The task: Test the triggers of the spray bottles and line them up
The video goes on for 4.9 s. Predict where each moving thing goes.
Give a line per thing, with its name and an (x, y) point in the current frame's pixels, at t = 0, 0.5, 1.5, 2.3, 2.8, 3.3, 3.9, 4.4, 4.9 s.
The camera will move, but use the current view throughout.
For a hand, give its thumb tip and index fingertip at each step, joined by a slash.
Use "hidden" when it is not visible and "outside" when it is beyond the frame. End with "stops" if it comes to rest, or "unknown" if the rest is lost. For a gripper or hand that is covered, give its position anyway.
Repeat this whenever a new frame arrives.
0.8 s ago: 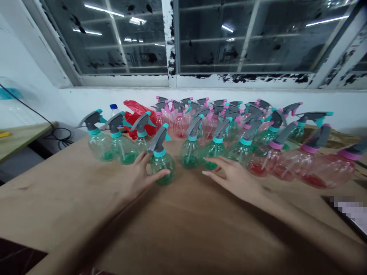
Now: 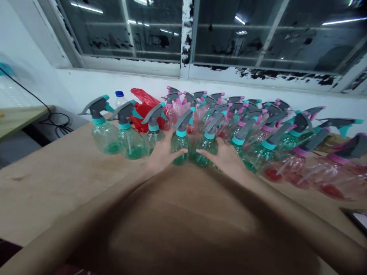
green spray bottle with grey trigger head: (209, 141) (208, 141) (217, 174) (230, 193) (228, 178) (228, 176) (227, 175) (225, 173) (225, 172)
left hand: (188, 149)/(179, 130) (182, 182)/(177, 152) (221, 189)/(207, 153) (243, 186)/(260, 171) (231, 172)/(246, 162) (232, 173)/(247, 163) (231, 170)/(240, 170) (230, 166)/(241, 159) (231, 165)/(242, 156)
right hand: (200, 150)/(212, 138) (200, 151)/(210, 143) (210, 190)/(219, 171) (212, 225)/(224, 180) (239, 211)/(231, 188) (240, 209)/(231, 188) stops

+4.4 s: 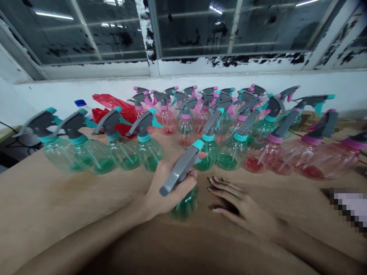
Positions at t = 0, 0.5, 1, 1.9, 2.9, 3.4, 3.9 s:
left hand: (192, 173)/(203, 163) (192, 172)/(204, 160) (193, 173)/(205, 160) (193, 176)/(199, 173) (196, 173)/(206, 159) stops

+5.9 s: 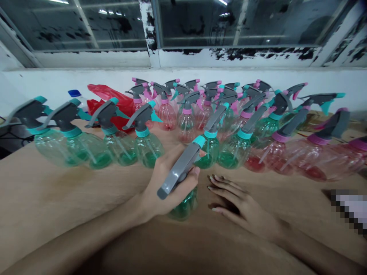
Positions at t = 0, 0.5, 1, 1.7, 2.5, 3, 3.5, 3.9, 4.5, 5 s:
green spray bottle with grey trigger head: (181, 182) (182, 182) (181, 182) (181, 182) (181, 182) (181, 182) (180, 184) (183, 190) (183, 189) (180, 181)
right hand: (218, 210)/(209, 188) (218, 210)/(209, 189) (219, 210)/(209, 189) (218, 210)/(209, 188) (218, 210)/(209, 189) (218, 210)/(209, 189) (218, 210)/(209, 189) (218, 211)/(209, 188) (212, 218)/(205, 189) (173, 219)/(188, 176)

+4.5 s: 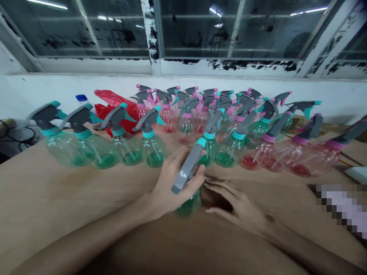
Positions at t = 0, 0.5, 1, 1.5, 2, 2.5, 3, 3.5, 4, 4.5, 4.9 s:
green spray bottle with grey trigger head: (188, 180) (184, 175) (181, 155) (180, 143) (177, 140) (180, 136) stops
green spray bottle with grey trigger head: (209, 140) (209, 140) (209, 140) (209, 140) (209, 140) (209, 140) (207, 142) (210, 167) (202, 178) (197, 173) (197, 172)
left hand: (204, 168)/(207, 158) (203, 163)/(198, 149) (159, 192)/(158, 167) (158, 197)/(166, 181) (177, 208)/(181, 187) (176, 206)/(181, 185) (178, 203)/(183, 187) (218, 175)/(209, 144) (214, 172)/(223, 155) (206, 164)/(218, 151) (205, 162)/(211, 162)
right hand: (212, 210)/(205, 184) (179, 209)/(191, 171) (173, 173)/(189, 155) (171, 156)/(187, 137) (173, 154)/(187, 135) (212, 145)/(220, 136) (199, 151)/(213, 141) (203, 184)/(216, 170) (184, 210)/(202, 177) (221, 205)/(217, 175) (221, 210)/(215, 180)

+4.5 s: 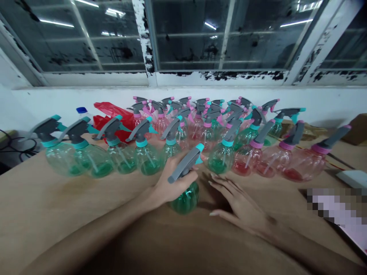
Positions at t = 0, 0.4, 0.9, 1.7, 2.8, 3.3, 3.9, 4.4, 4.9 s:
left hand: (194, 172)/(205, 160) (193, 171)/(198, 171) (194, 170)/(202, 167) (193, 170)/(199, 165) (194, 170)/(195, 172) (194, 171)/(196, 172) (192, 172)/(201, 167) (193, 171)/(198, 168) (193, 172)/(198, 170)

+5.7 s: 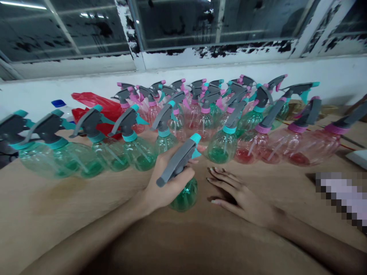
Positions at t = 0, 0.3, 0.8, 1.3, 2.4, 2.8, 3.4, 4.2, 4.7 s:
left hand: (190, 168)/(198, 158) (189, 169)/(199, 161) (187, 169)/(200, 165) (190, 168)/(195, 159) (190, 168)/(197, 167) (188, 166)/(196, 164) (190, 166)/(190, 166) (190, 165)/(195, 165) (191, 165)/(200, 157)

